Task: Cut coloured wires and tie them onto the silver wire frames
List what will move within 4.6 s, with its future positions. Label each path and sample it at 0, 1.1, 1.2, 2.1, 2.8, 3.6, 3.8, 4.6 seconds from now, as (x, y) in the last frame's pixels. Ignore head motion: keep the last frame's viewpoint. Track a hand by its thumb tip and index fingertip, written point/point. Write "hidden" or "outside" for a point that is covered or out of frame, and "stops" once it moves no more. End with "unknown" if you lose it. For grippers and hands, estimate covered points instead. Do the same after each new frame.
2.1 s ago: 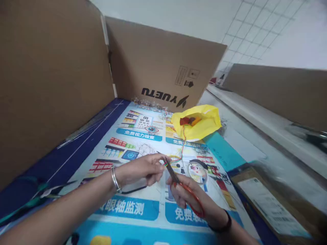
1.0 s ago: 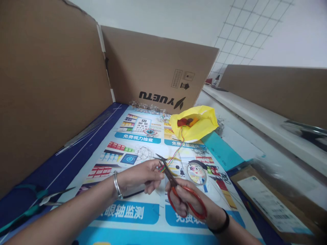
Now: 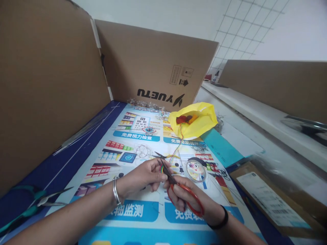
red-handled scissors: (177, 187) (177, 187) (177, 187) (175, 185) (177, 190) (178, 192) (180, 191) (190, 177)
left hand: (169, 177)/(171, 169) (165, 165)/(166, 176) (165, 165)/(166, 174) (165, 167)/(164, 178) (163, 174)/(164, 180) (162, 176)/(165, 181) (160, 176)/(163, 179) (168, 170)/(167, 179)
right hand: (175, 186)/(168, 190) (175, 185)/(168, 188) (175, 186)/(167, 189) (176, 184)/(168, 191) (176, 184)/(168, 193) (176, 183)/(170, 197) (177, 184)/(174, 199) (177, 176)/(179, 173)

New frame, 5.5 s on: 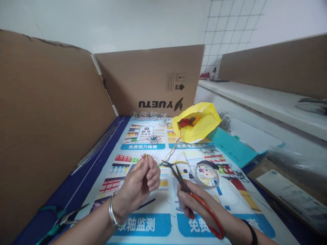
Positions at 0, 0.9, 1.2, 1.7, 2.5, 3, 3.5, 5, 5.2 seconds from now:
red-handled scissors: (189, 193) (186, 199) (187, 195) (196, 191) (175, 218) (173, 224) (186, 213) (175, 212) (177, 214)
bundle of coloured wires: (166, 157) (172, 168) (171, 170) (171, 168) (168, 181) (165, 181) (157, 173) (164, 172) (166, 176)
left hand: (150, 158)/(150, 170) (172, 192)/(177, 198) (174, 197)/(177, 205) (164, 184)/(167, 194) (171, 196)/(166, 217) (163, 192)/(163, 212) (148, 184)/(150, 196) (155, 195)/(164, 183) (159, 197)/(164, 207)
right hand: (181, 194)/(181, 200) (173, 187)/(174, 186) (175, 189)/(174, 186) (182, 182)/(181, 180) (173, 223)/(167, 219) (173, 226)/(166, 223) (173, 216)/(175, 215) (171, 208)/(167, 227) (172, 209)/(167, 226)

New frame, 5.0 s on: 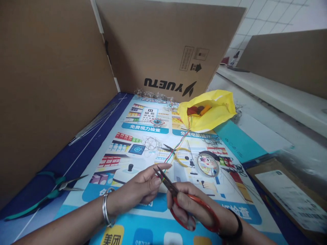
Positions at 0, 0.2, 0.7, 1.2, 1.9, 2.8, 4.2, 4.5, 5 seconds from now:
red-handled scissors: (180, 197) (181, 198) (185, 197) (183, 195) (204, 177) (186, 192) (188, 194) (204, 192) (202, 198)
bundle of coloured wires: (170, 157) (172, 161) (169, 159) (171, 161) (168, 156) (162, 151) (161, 156) (164, 156) (166, 153)
left hand: (160, 178)/(168, 167) (163, 180)/(167, 189) (164, 178)/(157, 192) (164, 178)/(156, 190) (157, 167)/(151, 180) (145, 154)/(151, 154) (140, 151)/(154, 156) (148, 158)/(156, 157) (152, 164)/(157, 161)
right hand: (177, 194)/(169, 208) (178, 195)/(169, 207) (174, 197)/(177, 205) (172, 195)/(175, 204) (198, 165)/(189, 179) (173, 193)/(180, 200) (176, 196)/(181, 197) (204, 195)/(199, 184) (200, 205)/(195, 193)

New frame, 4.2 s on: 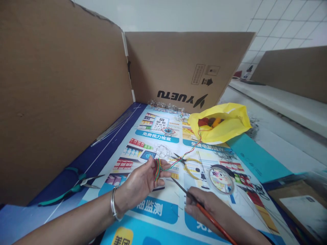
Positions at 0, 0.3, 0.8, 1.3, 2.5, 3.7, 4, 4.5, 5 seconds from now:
red-handled scissors: (199, 206) (217, 209) (216, 216) (208, 214) (218, 207) stops
bundle of coloured wires: (173, 163) (176, 163) (177, 161) (170, 150) (194, 144) (185, 138) (183, 138) (180, 150) (181, 151)
left hand: (154, 157)/(166, 163) (160, 163)/(168, 163) (164, 170)/(169, 168) (155, 159)/(159, 161) (181, 132)/(181, 145) (173, 130)/(183, 134) (172, 131)/(184, 138) (180, 139)/(183, 149) (182, 152)/(178, 158)
right hand: (187, 207)/(192, 210) (217, 212)/(211, 200) (213, 223)/(207, 209) (203, 221)/(202, 218) (187, 151)/(187, 132) (181, 138)/(182, 138) (187, 136)/(186, 139) (187, 148)/(184, 151) (188, 149)/(181, 145)

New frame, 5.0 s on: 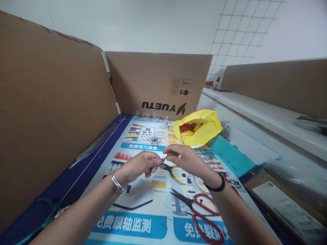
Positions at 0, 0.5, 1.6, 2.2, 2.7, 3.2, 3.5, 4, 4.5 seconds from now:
red-handled scissors: (195, 208) (194, 207) (179, 217) (164, 217) (167, 214) (169, 213) (169, 211) (174, 210) (174, 200)
bundle of coloured wires: (163, 160) (166, 170) (160, 172) (160, 177) (160, 176) (162, 175) stops
left hand: (164, 160)/(161, 167) (155, 177)/(155, 185) (150, 186)/(152, 195) (150, 193)/(149, 208) (151, 193)/(149, 206) (152, 194)/(156, 172) (155, 194)/(157, 202) (158, 194)/(159, 205) (159, 198)/(157, 208)
right hand: (169, 156)/(163, 154) (211, 222)/(199, 207) (182, 229)/(179, 229) (156, 222)/(158, 213) (157, 222)/(157, 212) (160, 225)/(157, 213) (162, 221)/(158, 213) (164, 211)/(167, 219) (170, 196)/(171, 210)

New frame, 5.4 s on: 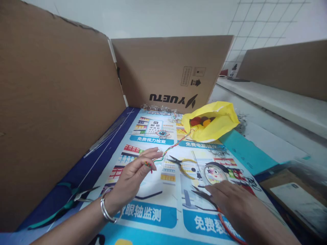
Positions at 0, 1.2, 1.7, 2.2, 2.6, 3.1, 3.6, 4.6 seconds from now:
red-handled scissors: (217, 207) (236, 197) (236, 197) (236, 197) (236, 197) (217, 203) (216, 203) (184, 209)
bundle of coloured wires: (166, 152) (173, 151) (169, 150) (170, 167) (172, 164) (173, 171) (172, 171) (173, 174)
left hand: (150, 163)/(155, 172) (165, 141)/(168, 132) (165, 148)/(170, 149) (164, 147)/(175, 163) (177, 170)/(174, 175) (165, 182)/(166, 193) (163, 187)/(162, 203) (165, 190)/(161, 208)
right hand: (218, 195)/(208, 193) (165, 151)/(164, 141) (175, 147)/(170, 148) (175, 161)/(172, 167) (176, 163)/(168, 163) (239, 224)/(220, 205) (235, 219)/(215, 198) (176, 216)/(174, 208)

